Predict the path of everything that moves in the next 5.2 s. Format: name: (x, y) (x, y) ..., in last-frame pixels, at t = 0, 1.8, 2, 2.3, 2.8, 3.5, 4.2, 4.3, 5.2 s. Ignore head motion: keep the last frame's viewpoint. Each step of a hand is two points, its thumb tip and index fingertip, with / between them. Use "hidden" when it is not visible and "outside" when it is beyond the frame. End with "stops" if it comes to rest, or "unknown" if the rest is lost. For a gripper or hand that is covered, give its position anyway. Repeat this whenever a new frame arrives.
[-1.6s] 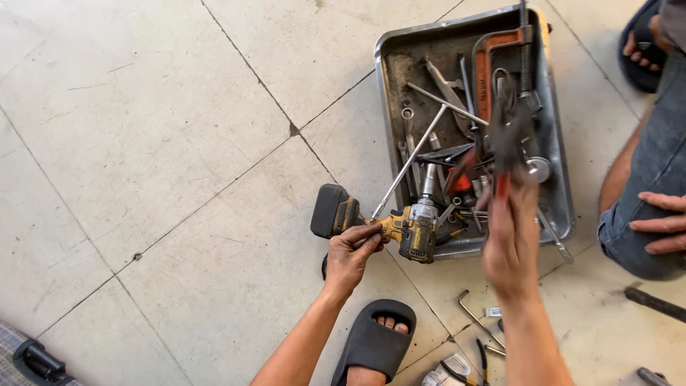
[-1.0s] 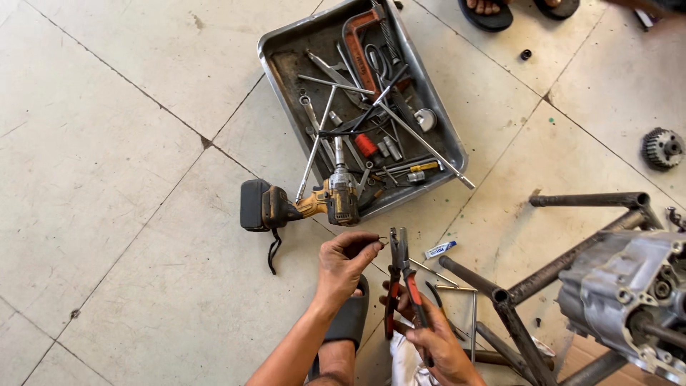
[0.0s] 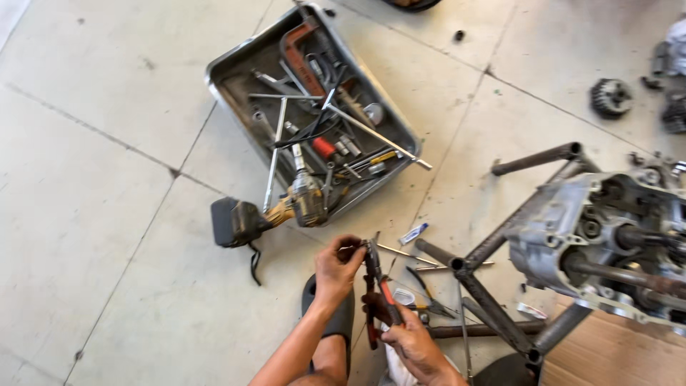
red-handled combination pliers: (377, 287) hidden hidden (378, 274) (382, 274) (383, 281) (381, 298) stops
black and yellow circlip pliers: (432, 303) (432, 303) (432, 303) (432, 303) (432, 303) (432, 303) (415, 299) (424, 300) hidden
small metal circlip: (361, 246) (356, 237) (360, 237) (368, 236) (370, 238) (370, 234) (454, 255) (533, 266) (666, 263)
left hand: (365, 254)/(361, 246) (357, 248)/(351, 238) (365, 244)/(358, 236) (369, 245)/(358, 237) (370, 246)/(357, 240) (368, 245)/(357, 235) (457, 269)/(453, 261) (538, 290)/(529, 269) (656, 279)/(665, 264)

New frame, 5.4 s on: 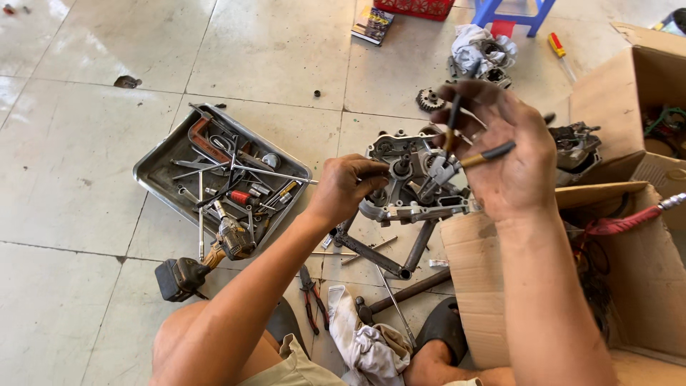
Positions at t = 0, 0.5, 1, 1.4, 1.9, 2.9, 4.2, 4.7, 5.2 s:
black and yellow circlip pliers: (454, 155) (420, 156) (425, 156) (406, 162) (404, 160) (405, 155) (401, 154) (405, 157) (395, 165)
small metal circlip: (389, 174) (390, 176) (381, 188) (380, 189) (380, 185) (382, 180) (380, 183) stops
left hand: (387, 187)/(389, 173) (388, 188)/(392, 179) (375, 201)/(383, 195) (377, 202)/(381, 193) (378, 203)/(379, 194) stops
right hand: (499, 106)/(460, 99) (455, 139)/(443, 102) (458, 141)/(449, 105) (427, 154)/(423, 113) (427, 148)/(425, 106) (422, 144)/(422, 100) (431, 127)/(416, 102) (424, 133)/(427, 98) (400, 167)/(440, 113)

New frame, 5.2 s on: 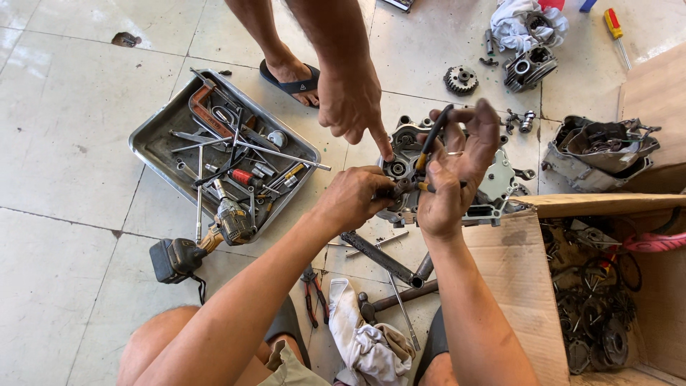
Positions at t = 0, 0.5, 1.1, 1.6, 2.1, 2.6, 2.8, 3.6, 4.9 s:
black and yellow circlip pliers: (423, 176) (419, 174) (416, 163) (414, 164) (413, 167) (411, 165) (410, 163) (419, 167) (438, 170)
left hand: (392, 206)/(395, 201) (375, 223)/(386, 205) (371, 213)/(387, 209) (376, 209)/(385, 208) (378, 210)/(385, 210) (380, 208)/(384, 209) (380, 209)/(383, 210) (377, 206)/(385, 206) (380, 206)/(383, 198)
right hand: (427, 174)/(489, 108) (428, 189)/(470, 106) (422, 182)/(452, 103) (420, 182)/(443, 110) (417, 170)/(431, 103) (408, 165)/(417, 100) (404, 160)/(409, 96) (430, 172)/(435, 108) (479, 136)/(481, 127)

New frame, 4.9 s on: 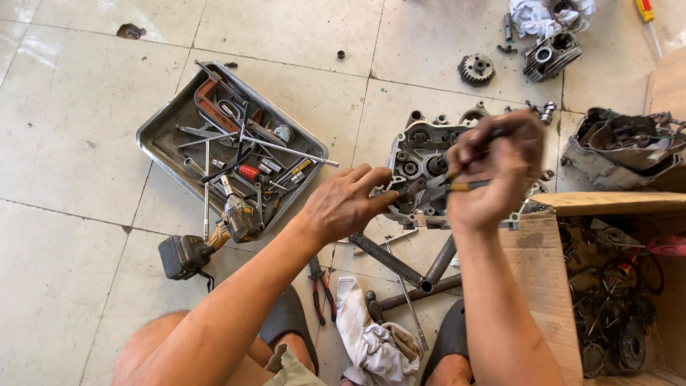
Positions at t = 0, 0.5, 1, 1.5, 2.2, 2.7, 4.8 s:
black and yellow circlip pliers: (452, 180) (473, 231) (391, 336) (446, 331) hidden hidden hidden
round silver clutch cover: hidden hidden hidden hidden (630, 332) (643, 340) hidden
left hand: (389, 209)/(392, 201) (408, 208)/(401, 200) (407, 212)/(410, 191) (397, 193)/(430, 156) (589, 237)/(606, 205) (579, 216)/(589, 199) (607, 237)/(619, 214)
right hand: (499, 141)/(501, 131) (496, 225)/(478, 166) (360, 354)/(353, 315) (569, 352)/(566, 331) (623, 329)/(626, 320) (610, 319)/(641, 318) (572, 330)/(566, 312)

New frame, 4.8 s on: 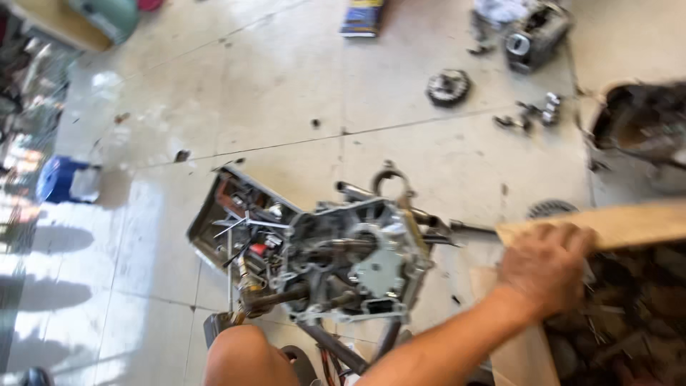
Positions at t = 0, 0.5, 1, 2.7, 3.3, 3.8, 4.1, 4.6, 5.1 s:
left hand: (576, 283)/(587, 250) (247, 348)/(250, 344) (276, 275)/(287, 259) (459, 385)/outside (561, 260)/(563, 230) (563, 258)/(566, 232) stops

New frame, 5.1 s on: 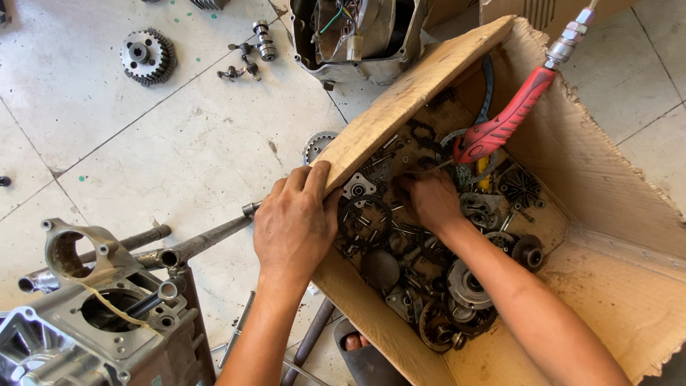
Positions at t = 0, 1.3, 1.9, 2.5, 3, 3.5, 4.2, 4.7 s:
small square silver plate: (358, 189) (358, 189) (358, 189) (358, 189) hidden hidden hidden (444, 192)
right hand: (402, 201)/(400, 192) (397, 200)/(386, 198) (395, 187)/(397, 182) (403, 200)/(404, 190) (380, 213)/(367, 204) (447, 215)/(441, 208) (406, 210)/(412, 186) (380, 228)/(377, 190)

